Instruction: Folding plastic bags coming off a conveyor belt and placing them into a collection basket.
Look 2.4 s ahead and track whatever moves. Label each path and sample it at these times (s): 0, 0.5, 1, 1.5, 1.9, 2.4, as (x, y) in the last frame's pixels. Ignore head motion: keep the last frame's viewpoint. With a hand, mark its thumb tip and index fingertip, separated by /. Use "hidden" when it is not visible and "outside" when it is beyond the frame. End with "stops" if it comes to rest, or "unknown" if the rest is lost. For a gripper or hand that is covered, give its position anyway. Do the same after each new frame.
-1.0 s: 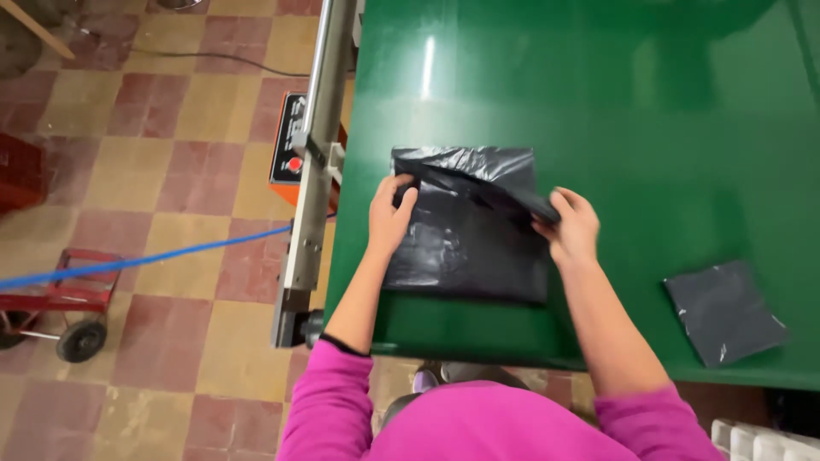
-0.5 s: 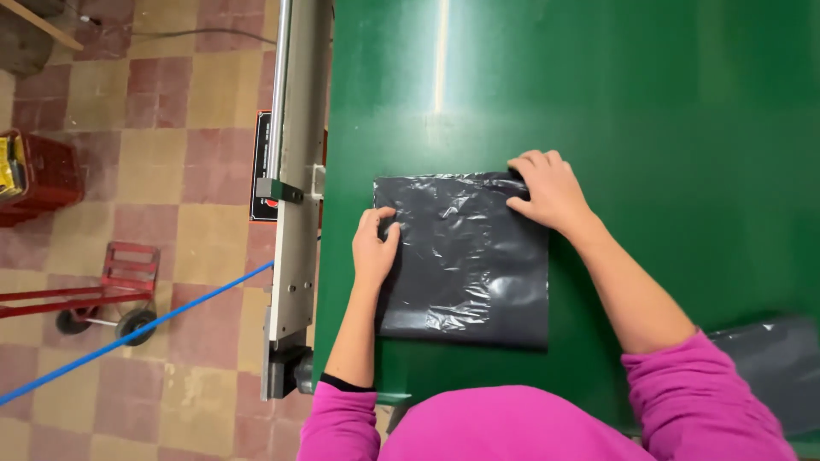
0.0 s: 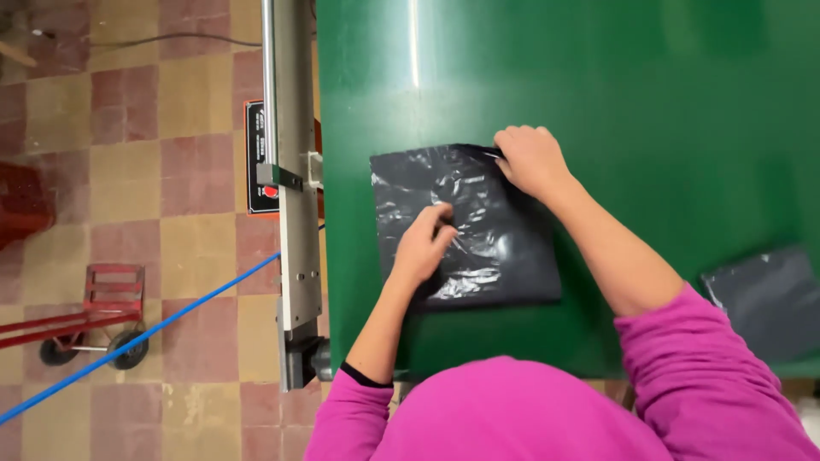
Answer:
black plastic bag: (466, 228) (456, 278) (491, 289) (523, 281) (617, 316) (796, 316)
left hand: (454, 230)/(449, 211) (384, 289)/(366, 257) (446, 344)/(450, 333) (494, 263)/(479, 254) (605, 304)/(595, 288) (794, 285)/(767, 263)
right hand: (498, 163)/(503, 150) (516, 309)/(510, 301) (457, 351)/(450, 325) (532, 308)/(522, 297) (622, 326)/(650, 318) outside

